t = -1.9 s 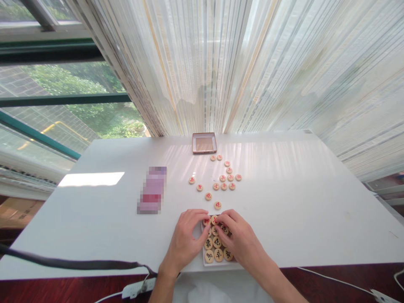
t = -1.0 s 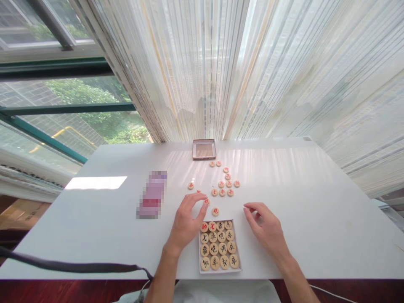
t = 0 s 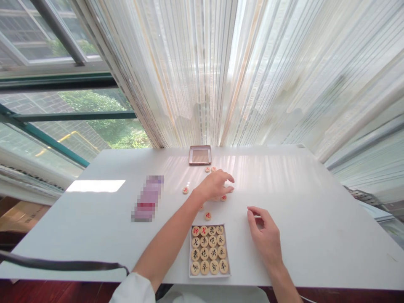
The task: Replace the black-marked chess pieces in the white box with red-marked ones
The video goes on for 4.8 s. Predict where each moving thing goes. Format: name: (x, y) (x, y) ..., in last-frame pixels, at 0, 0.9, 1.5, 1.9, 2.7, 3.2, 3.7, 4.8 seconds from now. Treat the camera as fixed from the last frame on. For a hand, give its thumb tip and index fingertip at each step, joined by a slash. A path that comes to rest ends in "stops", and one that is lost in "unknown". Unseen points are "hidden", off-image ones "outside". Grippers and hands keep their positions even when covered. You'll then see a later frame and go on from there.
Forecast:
round wooden chess piece with red character: (231, 189) (226, 201) (226, 210) (229, 209) (227, 212) (225, 214) (219, 222) (214, 227)
left hand: (232, 188)/(234, 183) (226, 205)/(228, 196) (202, 216)/(204, 209) (197, 236)/(196, 221) (203, 236)/(202, 225) (203, 234)/(202, 224) (210, 228)/(212, 222) (211, 232)/(214, 224)
right hand: (250, 212)/(248, 209) (248, 211)/(245, 210) (227, 211)/(225, 206) (228, 214)/(228, 206) (226, 217)/(225, 208) (225, 218)/(224, 210) (219, 227)/(215, 218) (217, 226)/(213, 223)

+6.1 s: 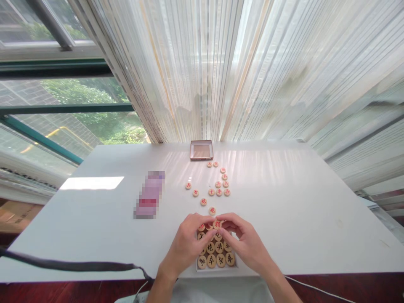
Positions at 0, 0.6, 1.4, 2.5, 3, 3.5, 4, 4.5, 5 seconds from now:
round wooden chess piece with red character: (217, 224) (226, 220) (224, 222) (217, 225) stops
left hand: (214, 230)/(216, 221) (207, 230)/(208, 220) (208, 231)/(210, 223) (208, 230)/(211, 223) (209, 229)/(211, 223) (209, 230)/(211, 223) (201, 233)/(206, 220) (203, 232)/(207, 221) (205, 232)/(207, 222)
right hand: (219, 229)/(216, 220) (229, 220)/(225, 219) (224, 226)/(222, 220) (220, 224)/(219, 225) (218, 225)/(216, 226) (219, 224)/(217, 226) (220, 228)/(216, 228) stops

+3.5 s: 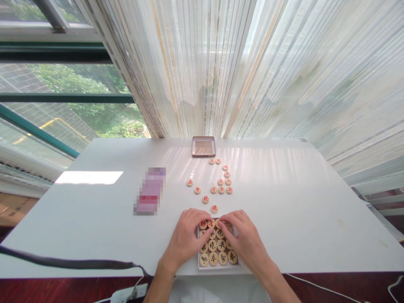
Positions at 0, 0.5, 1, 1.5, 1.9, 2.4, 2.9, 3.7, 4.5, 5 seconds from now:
left hand: (211, 228)/(213, 221) (203, 231)/(209, 218) (205, 230)/(209, 219) (208, 230)/(210, 219) (211, 229)/(211, 219) (212, 229)/(211, 219) (201, 214)/(202, 207) (204, 262)/(201, 222) (196, 239)/(196, 219) (207, 169)/(209, 166)
right hand: (223, 223)/(220, 224) (223, 226)/(219, 226) (223, 227)/(218, 226) (222, 227)/(218, 226) (222, 226)/(219, 225) (223, 228)/(220, 226) (242, 215)/(239, 204) (230, 265)/(229, 226) (236, 248)/(233, 222) (253, 194)/(248, 188)

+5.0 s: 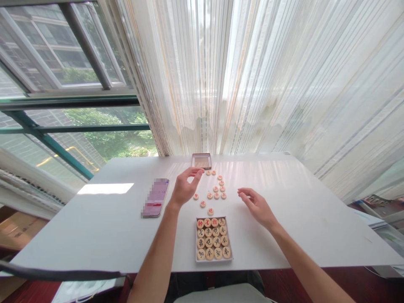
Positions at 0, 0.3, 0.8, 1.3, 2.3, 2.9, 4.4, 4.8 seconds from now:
round wooden chess piece with red character: (208, 173) (208, 172) (208, 172) (208, 171) (220, 199) hidden (216, 209) (216, 210)
left hand: (202, 172)/(204, 171) (210, 171)/(213, 167) (208, 175)/(210, 176) (210, 173)/(211, 173) (206, 205)/(208, 204) (212, 231)/(215, 220) (214, 217)/(214, 208) (214, 217)/(216, 208)
right hand: (241, 194)/(238, 192) (238, 175)/(236, 176) (237, 178)/(236, 181) (237, 178)/(236, 181) (223, 199)/(219, 199) (222, 206)/(219, 205) (221, 215)/(214, 206) (219, 216)/(216, 207)

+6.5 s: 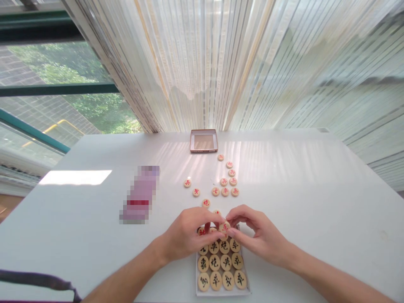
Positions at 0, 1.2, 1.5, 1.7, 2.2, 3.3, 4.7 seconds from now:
round wooden chess piece with red character: (225, 227) (240, 223) (239, 225) (238, 226) (234, 231) stops
left hand: (223, 235)/(226, 225) (225, 241)/(225, 233) (225, 239)/(225, 234) (225, 240)/(225, 235) (225, 240)/(225, 235) (226, 242)/(225, 235) (185, 188)/(191, 176)
right hand: (229, 231)/(226, 222) (243, 227)/(242, 231) (240, 227)/(241, 232) (240, 226)/(239, 231) (237, 233)/(239, 236) (235, 240)/(235, 236) (246, 188)/(246, 192)

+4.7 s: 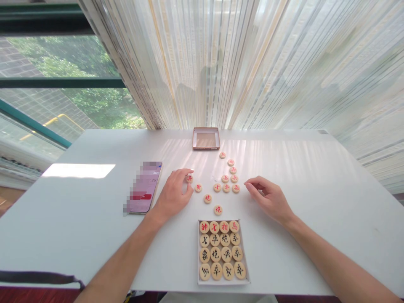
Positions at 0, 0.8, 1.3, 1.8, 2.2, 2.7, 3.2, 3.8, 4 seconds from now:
left hand: (188, 184)/(194, 172) (188, 184)/(194, 172) (201, 160)/(210, 156) (218, 160)/(225, 158) (219, 160)/(226, 158) (218, 159)/(224, 157) (216, 154)/(222, 153) (220, 193)/(219, 186) (219, 189)/(218, 186)
right hand: (247, 185)/(247, 189) (247, 185)/(246, 188) (248, 183)/(246, 187) (252, 178)/(250, 182) (251, 179)/(249, 183) (252, 178)/(249, 182) (253, 179)/(250, 182) (250, 179)/(249, 182) (249, 179)/(248, 182)

